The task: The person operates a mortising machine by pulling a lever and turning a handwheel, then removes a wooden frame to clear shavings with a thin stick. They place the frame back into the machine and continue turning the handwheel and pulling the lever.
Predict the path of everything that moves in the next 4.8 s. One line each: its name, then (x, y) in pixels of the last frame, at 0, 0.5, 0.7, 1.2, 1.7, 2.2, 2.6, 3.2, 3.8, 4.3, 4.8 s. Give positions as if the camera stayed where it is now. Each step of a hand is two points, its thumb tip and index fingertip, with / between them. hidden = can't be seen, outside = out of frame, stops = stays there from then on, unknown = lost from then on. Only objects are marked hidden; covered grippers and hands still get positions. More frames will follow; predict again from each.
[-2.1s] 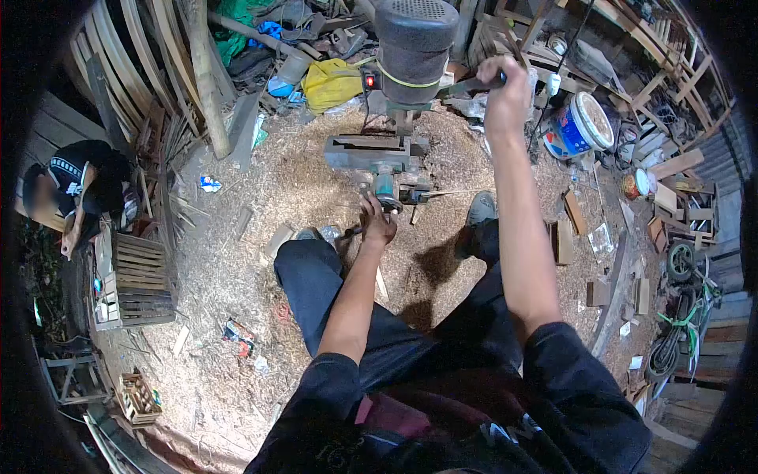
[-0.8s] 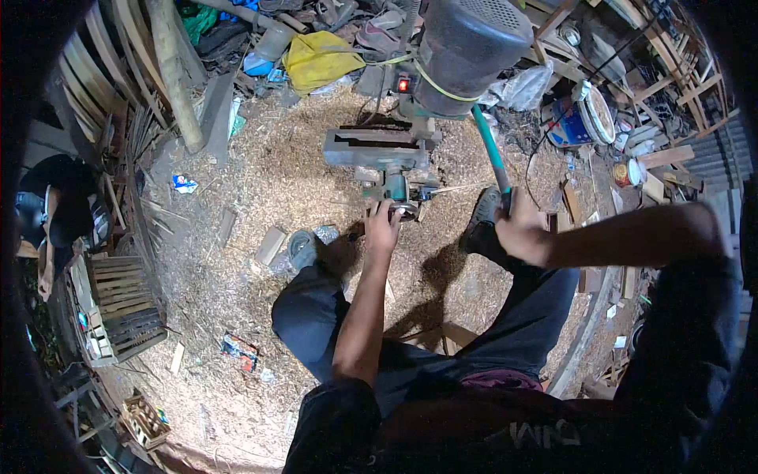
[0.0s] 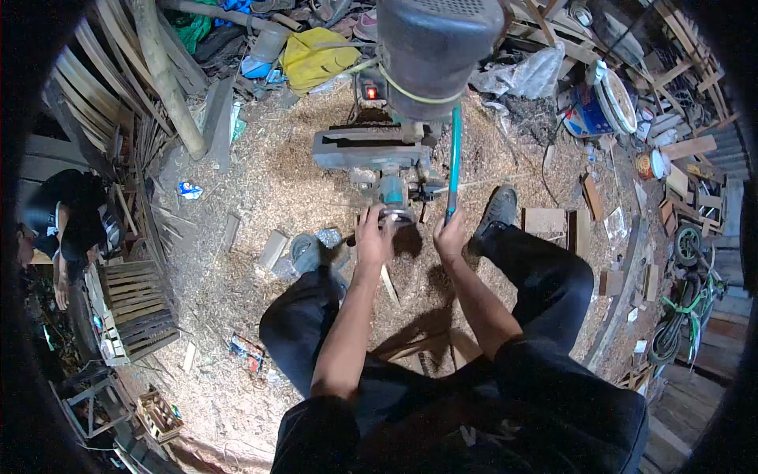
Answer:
teal machine lever with black grip: (455, 166) (537, 158) (520, 27) (509, 10) (516, 12) (553, 50) (566, 73) (529, 168) (487, 155) (461, 168) (455, 152)
black crank handle: (354, 239) (371, 239) (379, 239) (369, 230) (369, 232) hidden hidden hidden hidden (353, 240) hidden
left hand: (392, 218)/(384, 205) (386, 232)/(371, 209) (379, 243)/(366, 229) (382, 261)/(356, 236) (356, 228)/(353, 226) (401, 222)/(384, 204) (405, 216)/(388, 204) (408, 212)/(386, 202) (403, 217)/(390, 207) stops
right hand: (443, 218)/(456, 204) (567, 179)/(558, 172) outside outside unknown

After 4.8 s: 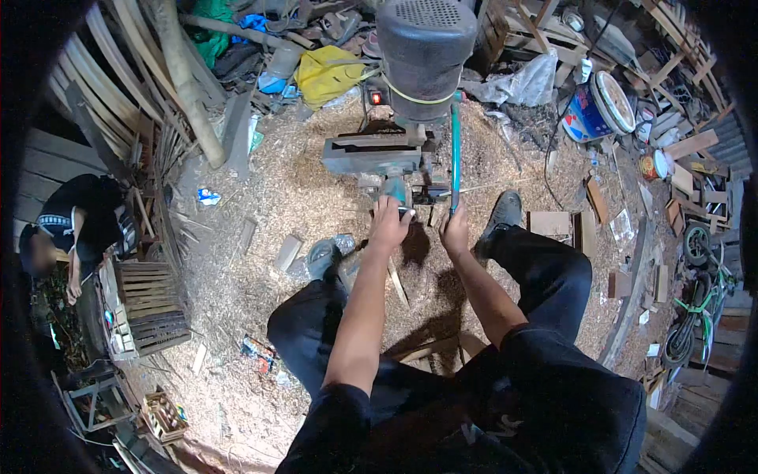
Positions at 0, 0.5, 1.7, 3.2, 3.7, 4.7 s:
teal machine lever with black grip: (456, 154) (536, 111) hidden hidden hidden hidden
metal handwheel: (394, 211) (399, 223) (397, 213) (430, 199) (432, 199) (440, 202)
black crank handle: hidden hidden (377, 233) (449, 231) (455, 240) (445, 238)
left hand: (409, 215)/(397, 204) (401, 234)/(386, 208) (367, 233)/(362, 236) (432, 203)/(422, 195) (434, 208)/(420, 205) (437, 207)/(427, 204)
right hand: (447, 215)/(460, 197) (542, 102)/(535, 90) (423, 221)/(427, 211) (453, 238)/(461, 246) (446, 251)/(459, 250) (450, 241)/(450, 246)

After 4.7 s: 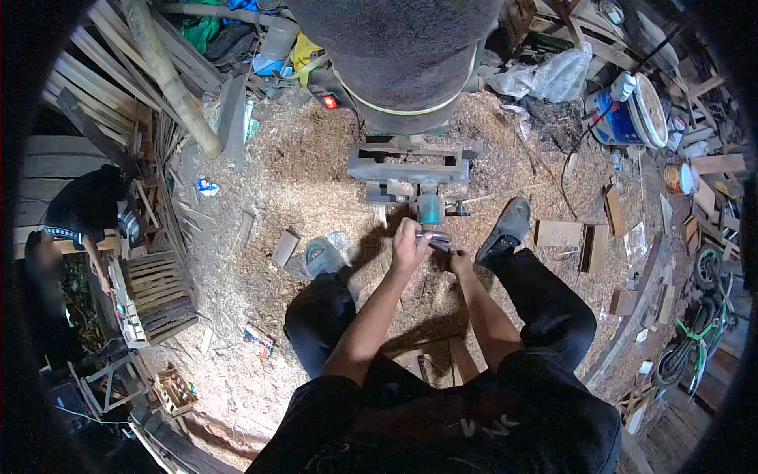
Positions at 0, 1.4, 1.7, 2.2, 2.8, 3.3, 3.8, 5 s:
slotted wooden frame: (406, 162) (406, 162) (406, 162) (406, 162) (406, 162) (406, 162) (406, 162) (446, 165)
teal machine lever with black grip: hidden outside outside (485, 20) stops
metal handwheel: (429, 237) (422, 275) (422, 275) (423, 250) (425, 228) (431, 236) stops
left hand: (429, 233)/(418, 229) (335, 105)/(303, 86) (346, 133)/(328, 124) (403, 243)/(393, 230) (401, 216)/(415, 225) (421, 209)/(418, 208) (400, 205)/(406, 210) (398, 166)/(404, 160)
right hand: (449, 248)/(450, 252) (501, 51)/(492, 47) unknown

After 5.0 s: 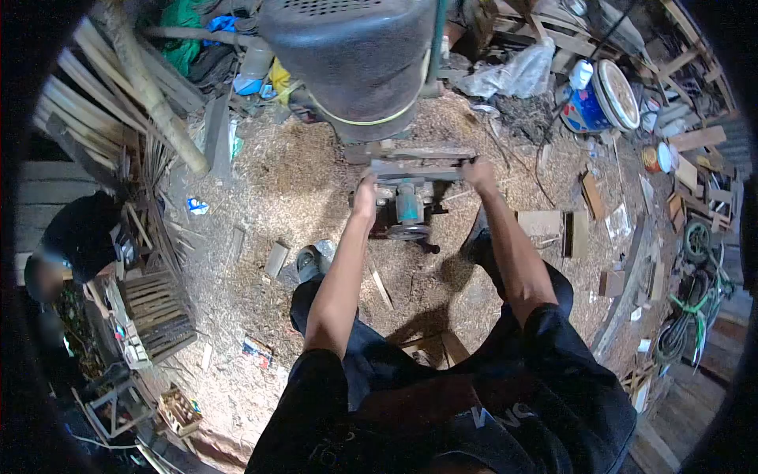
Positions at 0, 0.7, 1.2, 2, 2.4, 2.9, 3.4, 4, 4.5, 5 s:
slotted wooden frame: (419, 167) (513, 235) (423, 379) (401, 318) (388, 258) (435, 212) (460, 202) (414, 238) (297, 265) (327, 260)
long thin wooden stick: (464, 193) (464, 193) (464, 193) (464, 193) (464, 193) (464, 193) (499, 185) (598, 205) (520, 301) (544, 313)
left hand: (374, 171)/(380, 166) (440, 224)/(454, 221) (364, 418)/(270, 394) (300, 333)/(308, 285) (343, 284)/(375, 282) (387, 245)/(405, 236) (419, 232)/(436, 229) (362, 281)/(384, 271) (272, 308)/(286, 293) (291, 298)/(308, 283)
right hand: (463, 162)/(472, 166) (581, 215)/(587, 189) (584, 332)/(558, 242) (504, 280)/(486, 233) (487, 289)/(461, 241) (482, 231)/(473, 225) (458, 204)/(456, 195) (622, 217)/(607, 210) (646, 358)/(620, 348) (438, 308)/(419, 289)

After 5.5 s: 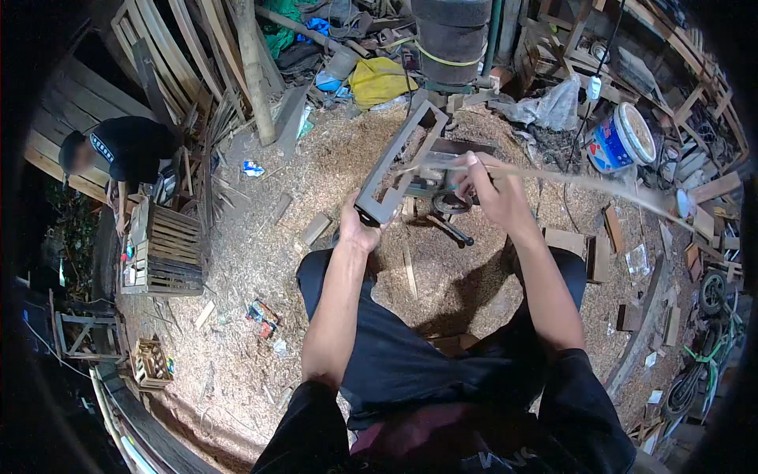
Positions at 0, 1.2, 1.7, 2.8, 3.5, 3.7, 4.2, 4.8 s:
slotted wooden frame: (403, 161) (414, 163) (408, 163) (422, 161) (425, 149) (409, 150) (411, 166) (414, 167)
long thin wooden stick: (571, 180) (577, 185) (554, 211) (576, 225) (537, 250) (555, 195) (587, 220) (558, 239)
left hand: (356, 190)/(373, 186) (368, 190)/(383, 186) (363, 190)/(380, 188) (369, 184)/(389, 180) (380, 177)/(398, 171) (369, 186)/(387, 178) (354, 195)/(376, 190) (359, 192)/(380, 187)
right hand: (473, 155)/(457, 166) (494, 157)/(477, 158) (475, 171)/(459, 165) (483, 174)/(469, 170) (473, 180)/(467, 166) (524, 153)/(510, 139) (500, 161)/(480, 161) (477, 173)/(467, 171)

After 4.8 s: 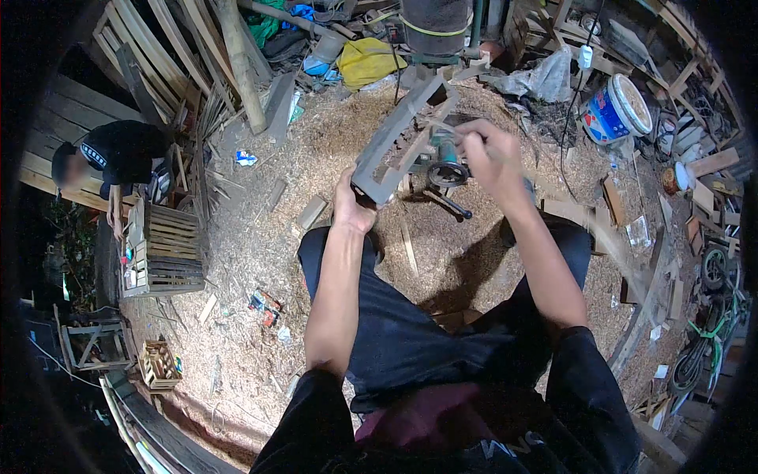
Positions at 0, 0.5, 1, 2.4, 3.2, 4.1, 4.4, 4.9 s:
slotted wooden frame: (405, 139) (385, 136) (377, 131) (440, 172) (493, 125) (494, 122) (492, 123) (480, 123)
long thin wooden stick: (557, 201) (552, 163) (571, 130) (504, 174) stops
left hand: (351, 167)/(372, 161) (339, 164)/(356, 158) (335, 159)/(347, 154) (381, 143)/(393, 150) (416, 125)/(410, 129) (441, 142)/(431, 136) (448, 158)/(435, 150) (463, 166)/(441, 150)
right hand: (469, 138)/(458, 137) (453, 147)/(435, 152) (535, 127)/(525, 141) (491, 204)/(482, 157) (526, 146)/(530, 116) (521, 138)/(522, 112) (520, 137)/(520, 112) (508, 137)/(504, 113)

